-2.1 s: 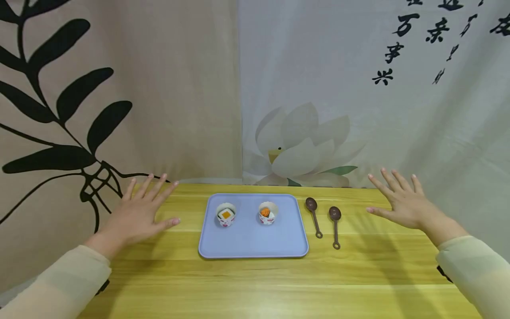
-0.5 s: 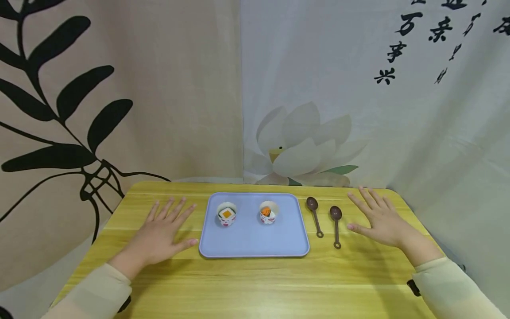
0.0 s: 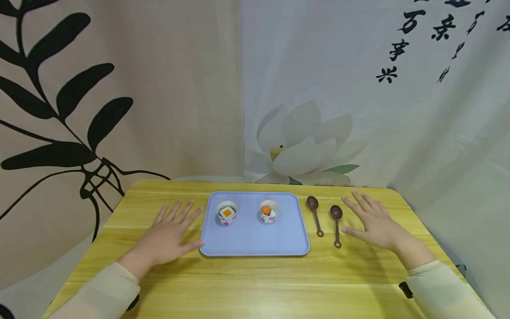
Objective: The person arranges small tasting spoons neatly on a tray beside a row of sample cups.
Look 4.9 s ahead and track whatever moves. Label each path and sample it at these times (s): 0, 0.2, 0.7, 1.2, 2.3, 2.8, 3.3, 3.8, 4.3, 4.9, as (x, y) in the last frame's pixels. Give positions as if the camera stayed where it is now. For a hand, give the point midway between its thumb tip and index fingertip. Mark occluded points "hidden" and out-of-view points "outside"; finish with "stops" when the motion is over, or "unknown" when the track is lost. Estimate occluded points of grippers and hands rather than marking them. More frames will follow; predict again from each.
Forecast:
left hand: (198, 224) (200, 226) (205, 234) (208, 238) stops
right hand: (338, 212) (333, 214) (323, 218) (314, 222) (300, 232) (297, 235) stops

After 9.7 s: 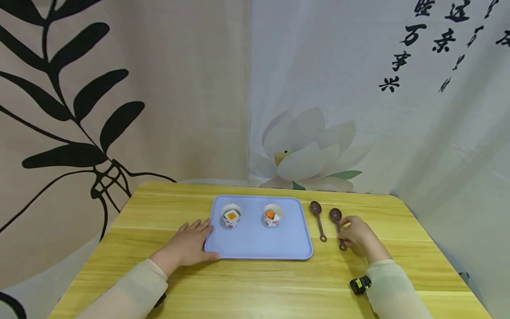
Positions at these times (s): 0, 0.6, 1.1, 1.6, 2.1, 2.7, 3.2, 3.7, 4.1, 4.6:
brown tasting spoon: (339, 228) (341, 229) (342, 227) (340, 221) (340, 216) (334, 210) (327, 208) (316, 208) (307, 208) (300, 208)
right hand: (335, 231) (336, 232) (336, 229) (334, 225) (333, 221) (328, 214) (320, 211) (309, 212) (300, 212) (292, 211)

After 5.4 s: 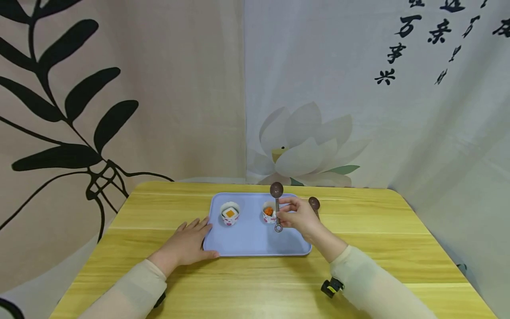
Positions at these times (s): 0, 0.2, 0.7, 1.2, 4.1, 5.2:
brown tasting spoon: (277, 206) (273, 206) (264, 209) (257, 214) (249, 224) (249, 224)
right hand: (273, 209) (268, 209) (259, 213) (253, 217) (246, 227) (248, 229)

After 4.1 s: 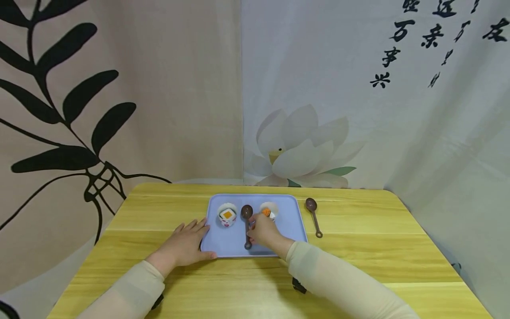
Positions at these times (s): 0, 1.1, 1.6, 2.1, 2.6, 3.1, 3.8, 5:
right hand: (244, 228) (246, 230) (248, 227) (251, 225) (254, 225) (264, 219) (284, 212) (306, 207)

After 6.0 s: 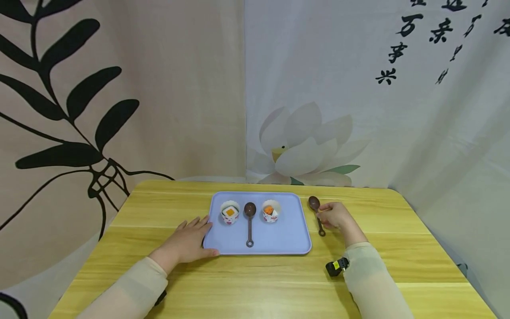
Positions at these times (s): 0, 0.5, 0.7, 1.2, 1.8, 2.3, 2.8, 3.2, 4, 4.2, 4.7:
brown tasting spoon: (317, 214) (318, 215) (318, 214) (315, 214) (314, 214) (313, 216) (314, 217) (315, 213) (312, 208) (311, 209) (306, 209)
right hand: (313, 212) (313, 214) (313, 214) (312, 216) (311, 218) (310, 220) (310, 220) (311, 218) (309, 216) (308, 215) (301, 217)

